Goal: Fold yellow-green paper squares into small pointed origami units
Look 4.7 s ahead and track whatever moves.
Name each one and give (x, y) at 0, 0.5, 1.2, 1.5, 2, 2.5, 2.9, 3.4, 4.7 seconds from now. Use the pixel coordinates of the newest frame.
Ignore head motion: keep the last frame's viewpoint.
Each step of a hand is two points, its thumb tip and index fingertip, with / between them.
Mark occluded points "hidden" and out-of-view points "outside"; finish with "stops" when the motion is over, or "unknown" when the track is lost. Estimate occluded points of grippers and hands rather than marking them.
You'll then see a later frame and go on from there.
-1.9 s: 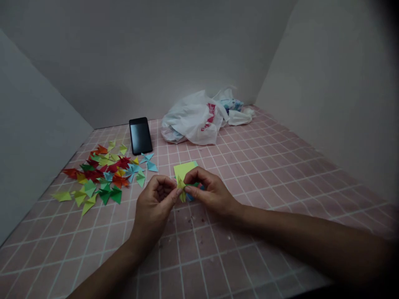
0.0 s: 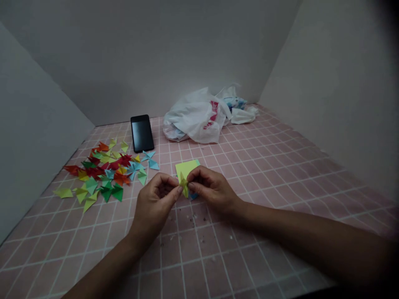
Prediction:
folded yellow-green origami paper: (184, 185) (186, 186) (180, 180) (184, 176) (184, 181) (186, 185) (186, 190) (185, 190) (184, 187)
left hand: (183, 186)/(177, 187) (180, 182)/(176, 181) (176, 178)/(168, 180) (182, 181)/(177, 177) (187, 187)/(183, 184) (185, 185)/(183, 186) (187, 187)/(184, 191) (189, 188)/(187, 196) (187, 187)/(183, 198)
right hand: (187, 186)/(189, 184) (187, 184)/(194, 178) (187, 177)/(191, 180) (189, 176)/(195, 178) (186, 182)/(191, 183) (184, 186)/(194, 191) (185, 185)/(191, 187) stops

